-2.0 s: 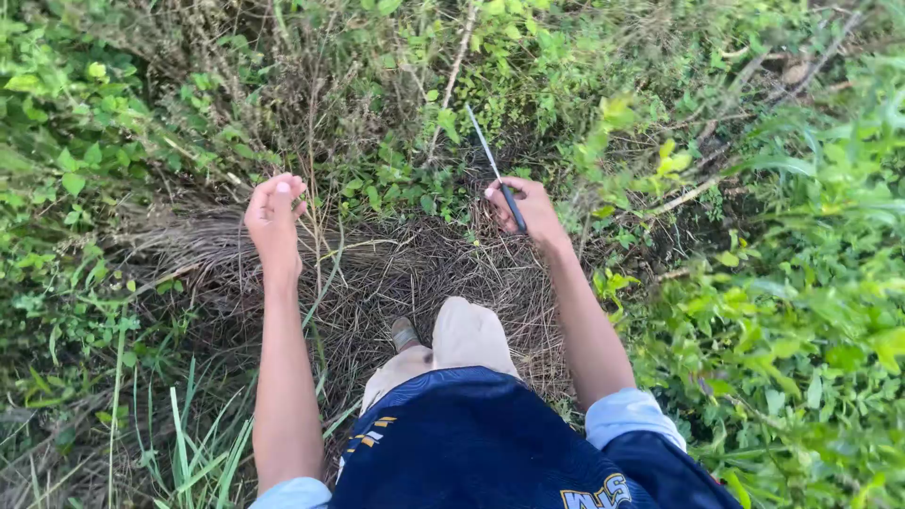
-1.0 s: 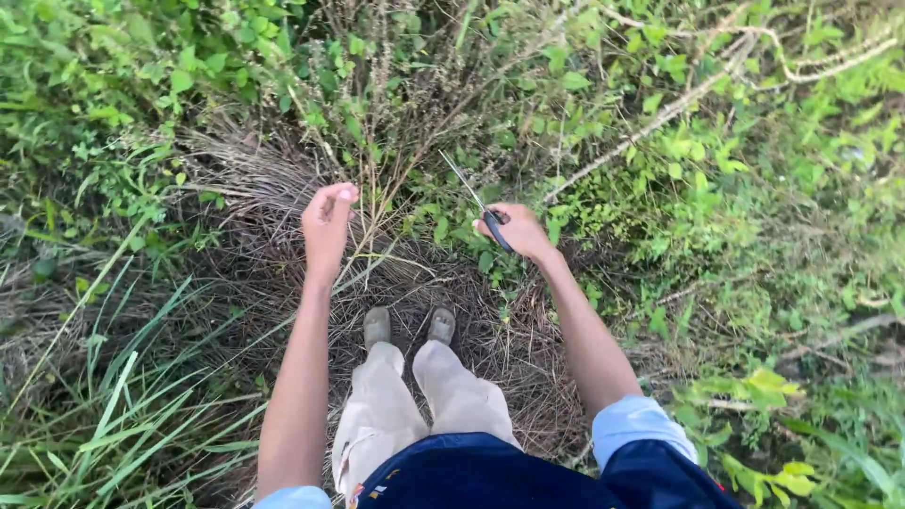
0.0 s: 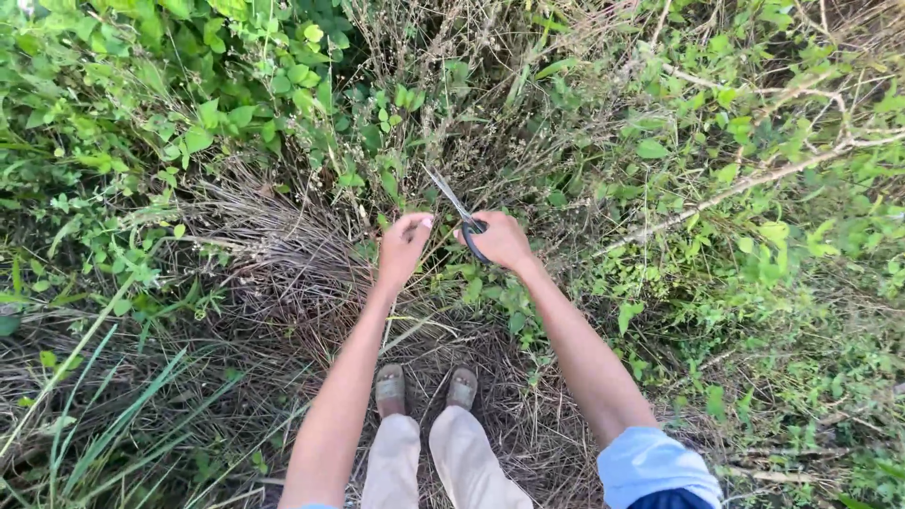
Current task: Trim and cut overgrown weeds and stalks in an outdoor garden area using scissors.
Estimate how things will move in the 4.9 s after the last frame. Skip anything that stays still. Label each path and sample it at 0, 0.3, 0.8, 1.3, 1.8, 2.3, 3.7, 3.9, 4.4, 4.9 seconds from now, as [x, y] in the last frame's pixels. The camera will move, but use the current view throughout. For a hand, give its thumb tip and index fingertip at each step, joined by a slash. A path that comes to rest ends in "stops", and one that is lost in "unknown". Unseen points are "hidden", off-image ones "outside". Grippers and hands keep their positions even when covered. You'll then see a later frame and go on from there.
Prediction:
black-handled scissors: [464, 215] [451, 221] [453, 211] [464, 239] [554, 304] [635, 340] [530, 270] [527, 275] [568, 315] [506, 330]
left hand: [428, 227]/[434, 217] [408, 248]/[414, 238] [414, 238]/[419, 228] [403, 257]/[406, 247] [445, 303]/[452, 285] [530, 338]/[534, 320] [491, 273]/[497, 268] [479, 278]/[485, 273] [473, 308]/[484, 302] [390, 344]/[398, 328]
right hand: [457, 238]/[466, 232] [446, 242]/[452, 242] [440, 229]/[455, 228] [455, 259]/[457, 255] [546, 327]/[541, 312] [619, 367]/[620, 345] [530, 293]/[543, 283] [524, 298]/[536, 283] [558, 334]/[560, 324] [497, 365]/[500, 335]

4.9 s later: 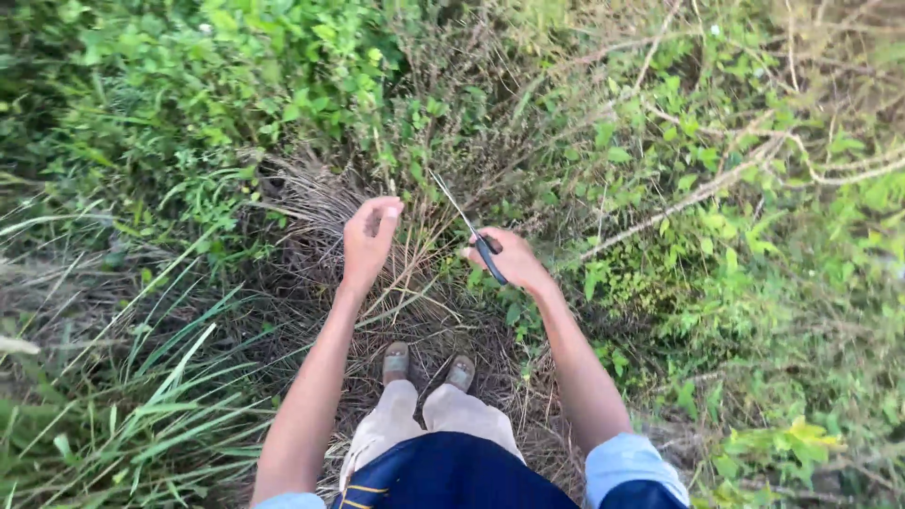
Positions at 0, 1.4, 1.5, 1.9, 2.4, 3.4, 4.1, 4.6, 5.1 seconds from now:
black-handled scissors: [474, 233] [371, 198] [370, 194] [393, 200] [396, 209] [364, 200] [379, 184] [368, 188] [354, 210]
left hand: [394, 210]/[400, 201] [317, 204]/[322, 199] [319, 203]/[324, 198] [304, 193]/[308, 186] [320, 200]/[318, 189] [311, 211]/[312, 206] [312, 188]/[310, 181] [299, 198]/[299, 192] [284, 218]/[284, 212]
right hand: [464, 253]/[471, 241] [367, 207]/[372, 207] [364, 205]/[371, 206] [390, 214]/[395, 209] [395, 233]/[400, 221] [367, 217]/[370, 216] [375, 199]/[380, 196] [366, 208]/[372, 197] [355, 225]/[363, 216]

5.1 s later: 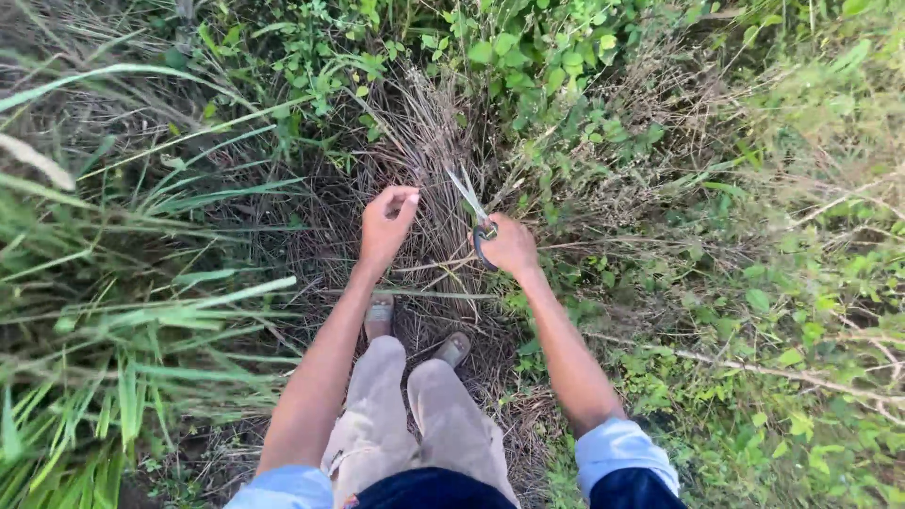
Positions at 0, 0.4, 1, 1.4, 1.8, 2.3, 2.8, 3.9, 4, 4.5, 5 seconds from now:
black-handled scissors: [481, 216] [461, 184] [467, 200] [518, 217] [587, 237] [483, 227] [440, 188] [520, 185] [550, 193] [655, 260] [632, 258]
left hand: [415, 199]/[418, 190] [414, 172]/[418, 167] [400, 192]/[404, 184] [450, 204]/[453, 191] [510, 229]/[517, 216] [407, 224]/[412, 214] [377, 178]/[380, 174] [429, 169]/[437, 159] [446, 166]/[453, 155] [544, 186]/[549, 172] [500, 203]/[508, 193]
right hand: [473, 236]/[483, 226] [459, 204]/[470, 195] [462, 212]/[466, 210] [503, 236]/[507, 229] [571, 258]/[568, 245] [470, 244]/[477, 236] [437, 211]/[453, 196] [503, 198]/[507, 198] [536, 206]/[537, 203] [634, 273]/[632, 261] [613, 274]/[612, 261]

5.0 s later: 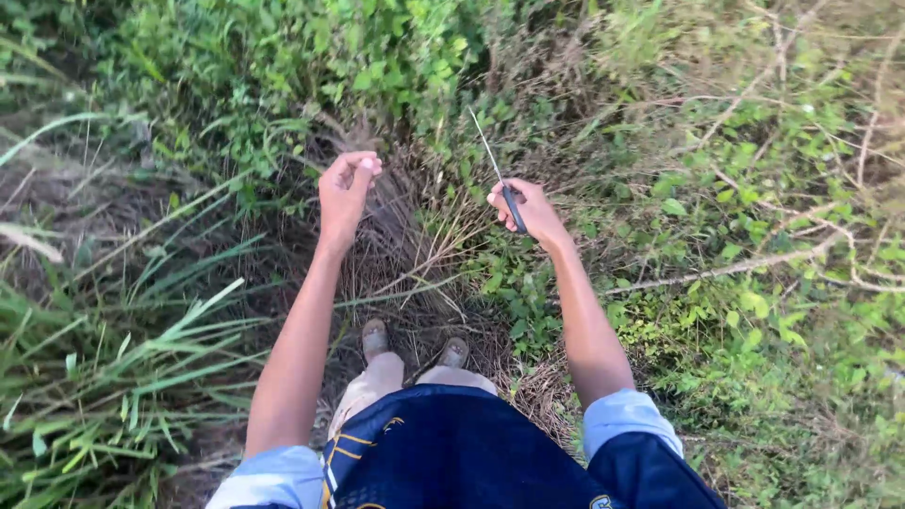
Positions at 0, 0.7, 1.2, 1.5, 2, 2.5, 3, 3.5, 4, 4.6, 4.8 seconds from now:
black-handled scissors: [502, 181] [402, 179] [387, 161] [377, 167] [398, 194] [500, 209] [510, 211] [453, 204] [433, 188] [428, 212] [454, 220]
left hand: [369, 163]/[375, 155] [312, 169]/[318, 164] [340, 159]/[343, 158] [332, 176]/[337, 172] [335, 202]/[340, 200] [400, 199]/[405, 194] [420, 193]/[427, 187] [388, 188]/[395, 186] [373, 204]/[380, 208] [371, 210]/[379, 209] [390, 203]/[398, 201]
right hand: [490, 197]/[492, 191] [399, 196]/[411, 188] [389, 178]/[400, 165] [379, 180]/[387, 181] [389, 204]/[396, 205] [486, 220]/[490, 221] [496, 224]/[501, 220] [443, 220]/[452, 219] [431, 205]/[436, 204] [421, 222]/[426, 216] [448, 235]/[455, 227]

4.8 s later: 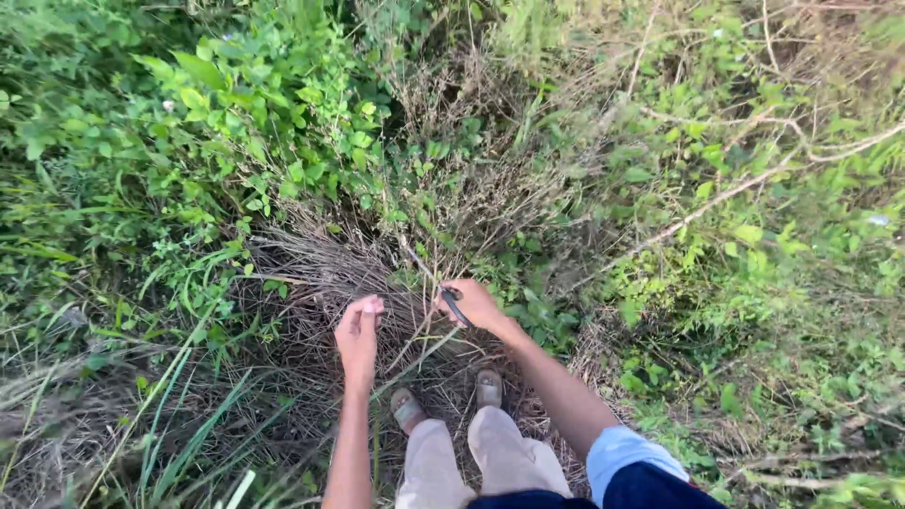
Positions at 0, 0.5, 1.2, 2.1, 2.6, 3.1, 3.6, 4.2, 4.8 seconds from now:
black-handled scissors: [438, 284] [561, 262] [582, 253] [583, 144] [561, 106] [559, 109] [555, 105] [549, 140] [597, 221]
left hand: [371, 306]/[377, 299] [456, 245]/[467, 239] [484, 217]/[491, 209] [517, 111]/[522, 107] [511, 104]/[516, 101] [494, 109]/[498, 109] [486, 112]/[491, 111] [501, 132]/[506, 125] [480, 218]/[490, 214]
right hand: [439, 303]/[441, 289] [550, 280]/[550, 267] [569, 272]/[572, 262] [575, 158]/[577, 155] [563, 129]/[572, 118] [559, 135]/[569, 124] [559, 130]/[570, 115] [541, 161]/[544, 161] [584, 236]/[585, 232]

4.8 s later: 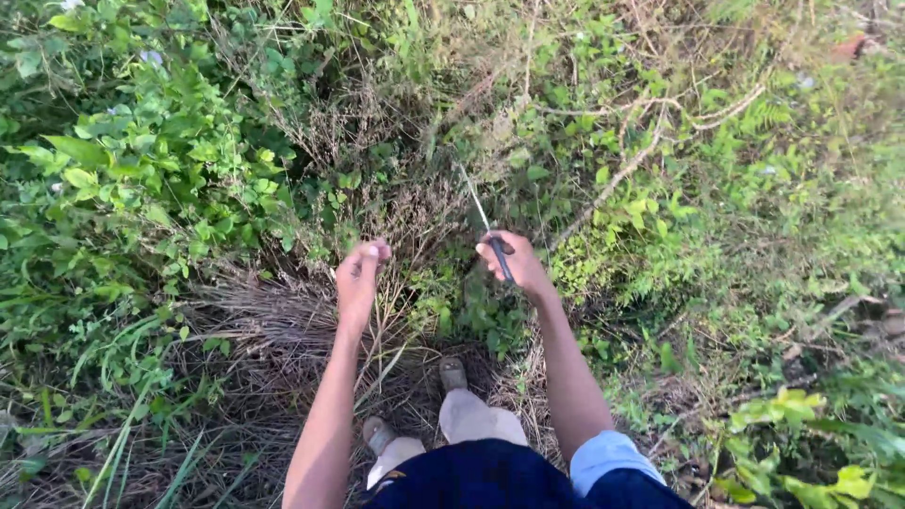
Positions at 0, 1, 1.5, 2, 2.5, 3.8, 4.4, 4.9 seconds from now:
black-handled scissors: [489, 230] [538, 248] [517, 210] [497, 211] [507, 224] [519, 276] [531, 224] [503, 199]
left hand: [377, 249]/[387, 244] [457, 227]/[464, 224] [470, 201]/[475, 199] [461, 210]/[469, 206] [464, 219]/[471, 217] [414, 257]/[423, 249] [453, 201]/[457, 197] [465, 187]/[467, 184]
right hand: [479, 247]/[483, 242] [529, 257]/[531, 255] [508, 221]/[515, 219] [492, 222]/[494, 216] [501, 239]/[500, 232] [503, 289]/[505, 283] [523, 236]/[525, 232] [497, 208]/[504, 208]

